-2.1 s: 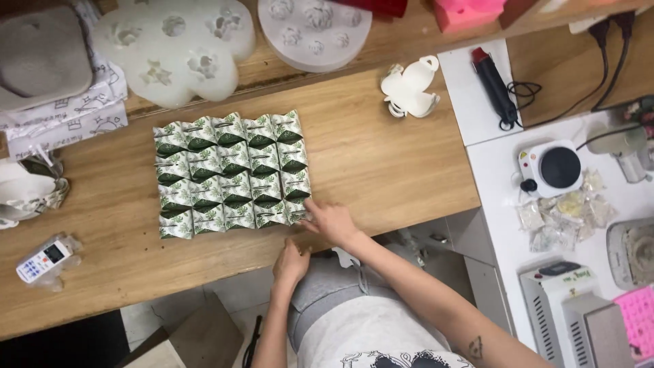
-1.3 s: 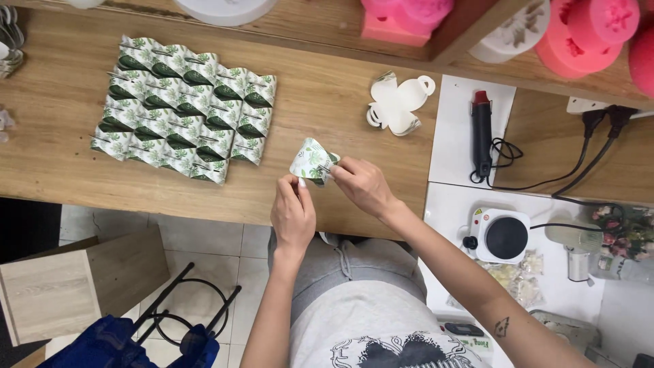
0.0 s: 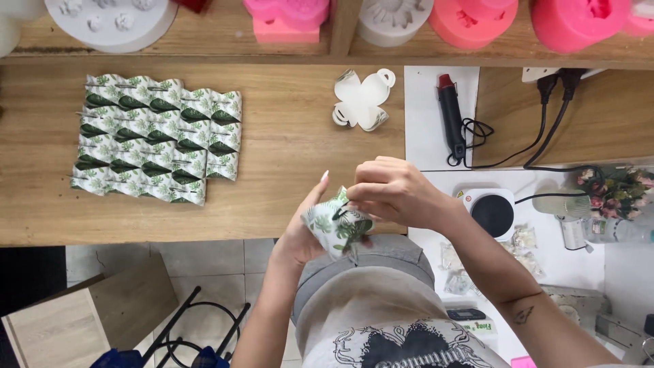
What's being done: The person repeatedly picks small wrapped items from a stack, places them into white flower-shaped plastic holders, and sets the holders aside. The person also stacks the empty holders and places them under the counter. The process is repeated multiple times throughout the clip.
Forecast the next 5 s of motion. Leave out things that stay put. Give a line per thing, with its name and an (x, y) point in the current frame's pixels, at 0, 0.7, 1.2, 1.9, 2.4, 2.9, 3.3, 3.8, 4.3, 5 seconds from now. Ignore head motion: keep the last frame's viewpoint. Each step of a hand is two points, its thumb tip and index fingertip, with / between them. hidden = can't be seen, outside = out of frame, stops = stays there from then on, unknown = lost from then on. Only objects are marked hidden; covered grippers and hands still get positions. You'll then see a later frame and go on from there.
green leaf-print paper gift box: (337, 225) (346, 177) (349, 184) (348, 179) (343, 180) (344, 173) (331, 185) (324, 179) (325, 177) (329, 174)
left hand: (324, 174)/(363, 189) (344, 177)/(337, 173) (343, 181)/(346, 180) (336, 176)/(331, 164) (336, 188)/(330, 167) (330, 183)/(327, 164) (322, 192)/(339, 185) (350, 211)/(350, 203) (324, 176)/(321, 176) (332, 177)/(329, 176)
right hand: (354, 213)/(352, 200) (356, 190)/(351, 180) (361, 194)/(355, 187) (352, 193)/(354, 169) (367, 186)/(367, 169) (373, 171)/(369, 169) (369, 205)/(365, 199) (339, 173)/(328, 169) (340, 182)/(342, 175) (346, 189)/(340, 170)

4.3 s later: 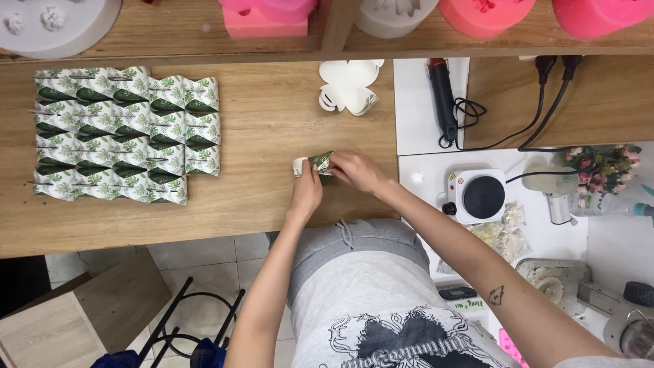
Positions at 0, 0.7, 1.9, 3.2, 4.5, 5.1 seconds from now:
green leaf-print paper gift box: (316, 166) (321, 161) (324, 163) (337, 163) (362, 169) (356, 84)
clear packet with pinkish wax flower: hidden hidden (326, 172) (409, 169) (420, 178) (420, 178)
left hand: (314, 165)/(311, 165) (322, 165)/(319, 164) (322, 202)/(321, 141) (334, 197)/(323, 140) (338, 192)/(333, 176) (348, 89)/(336, 72)
right hand: (331, 170)/(333, 163) (337, 177)/(331, 158) (331, 184)/(336, 159) (437, 184)/(444, 147) (398, 194)/(413, 161) (370, 69)/(368, 60)

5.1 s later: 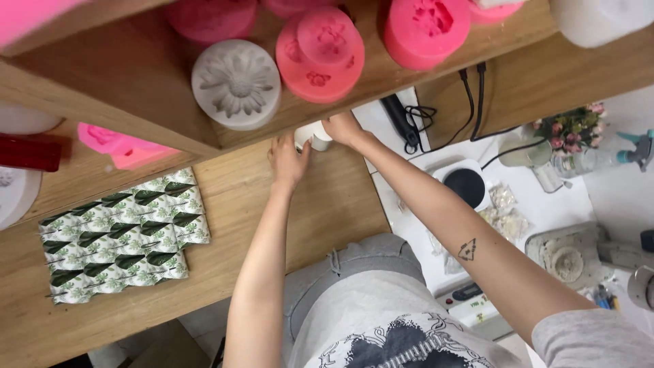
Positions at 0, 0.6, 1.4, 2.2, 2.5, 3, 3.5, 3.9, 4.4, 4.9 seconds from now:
green leaf-print paper gift box: (192, 231) (192, 231) (199, 223) (305, 212) (304, 210) (305, 208) (304, 211) (305, 208) (313, 212) (300, 201)
left hand: (307, 141)/(293, 128) (297, 165)/(281, 146) (216, 226)/(185, 233) (304, 221)/(298, 216) (299, 214)/(300, 212) (301, 214)/(300, 213) (300, 214)/(298, 216) (301, 211)/(299, 210) (314, 223)/(304, 204) (320, 219)/(312, 208)
right hand: (323, 116)/(320, 108) (321, 148)/(324, 129) (330, 231)/(323, 225) (316, 217)/(309, 206) (315, 217)/(304, 208) (313, 215)/(303, 211) (316, 216)/(314, 208) (313, 224)/(314, 200) (327, 214)/(334, 224) (309, 200)/(302, 196)

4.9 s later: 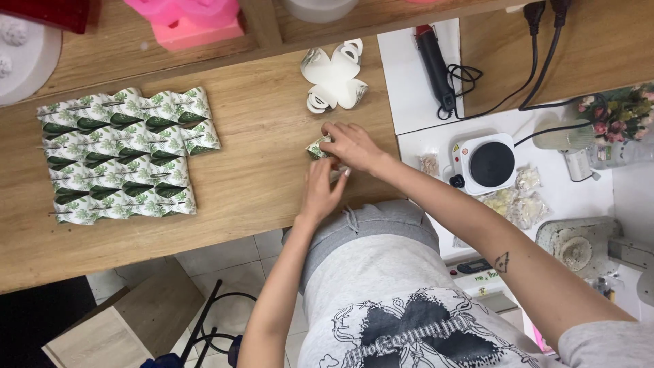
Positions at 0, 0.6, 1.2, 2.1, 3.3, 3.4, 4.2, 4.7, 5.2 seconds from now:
green leaf-print paper gift box: (322, 153) (325, 161) (333, 158) (346, 153) (346, 154) (350, 150) (370, 179) (403, 152) (363, 81)
clear packet with cream wax flower: hidden hidden hidden hidden (332, 177) (337, 173) (539, 211) hidden hidden
left hand: (341, 174)/(335, 161) (326, 168)/(324, 170) (330, 166)/(327, 174) (330, 174)/(323, 174) (350, 194)/(318, 141) (350, 192)/(320, 140) (328, 186)/(321, 173) (356, 173)/(337, 152) (338, 134)/(317, 112)
right hand: (332, 154)/(325, 147) (343, 159)/(343, 156) (345, 171)/(342, 163) (359, 149)/(353, 138) (341, 174)/(337, 169) (351, 168)/(347, 164) (543, 228)/(538, 225) (461, 177)/(472, 164) (372, 100)/(372, 80)

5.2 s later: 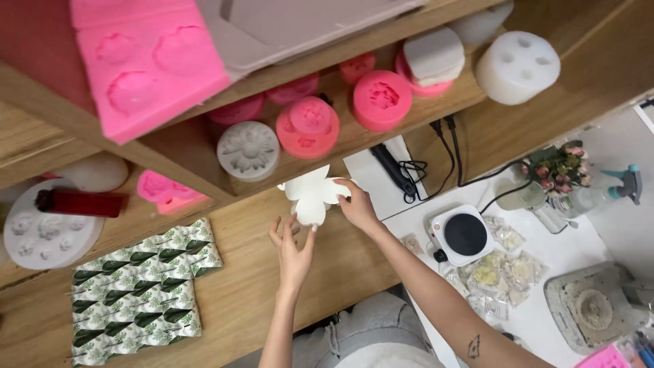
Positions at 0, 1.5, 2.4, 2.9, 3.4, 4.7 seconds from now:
green leaf-print paper gift box: (312, 193) (295, 203) (275, 196) stops
green leaf-print paper gift box: (205, 257) (205, 257) (202, 252) (283, 264) (281, 268) (289, 250)
left hand: (313, 228)/(293, 213) (217, 279)/(201, 290) (212, 250)/(183, 251) (275, 279)/(261, 252) (271, 286)/(256, 279) (278, 252)/(279, 255)
right hand: (338, 194)/(336, 179) (318, 203)/(283, 190) (310, 277)/(300, 267) (316, 273)/(307, 252) (304, 260)/(279, 249) (297, 271)/(284, 246)

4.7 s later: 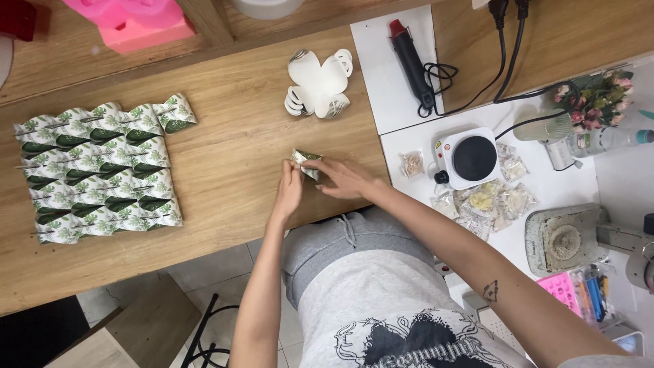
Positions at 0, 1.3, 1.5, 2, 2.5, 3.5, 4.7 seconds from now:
clear packet with pale wax flower: hidden hidden hidden hidden (308, 168) (344, 153) hidden
left hand: (297, 166)/(298, 170) (294, 168)/(291, 173) (298, 168)/(300, 169) (296, 160)/(298, 164) (288, 155)/(293, 165) (314, 205)/(300, 143) (311, 199)/(290, 182)
right hand: (320, 187)/(306, 160) (316, 168)/(306, 164) (319, 174)/(309, 169) (320, 180)/(311, 153) (324, 172)/(326, 160) (355, 160)/(355, 158) (330, 168)/(331, 139)

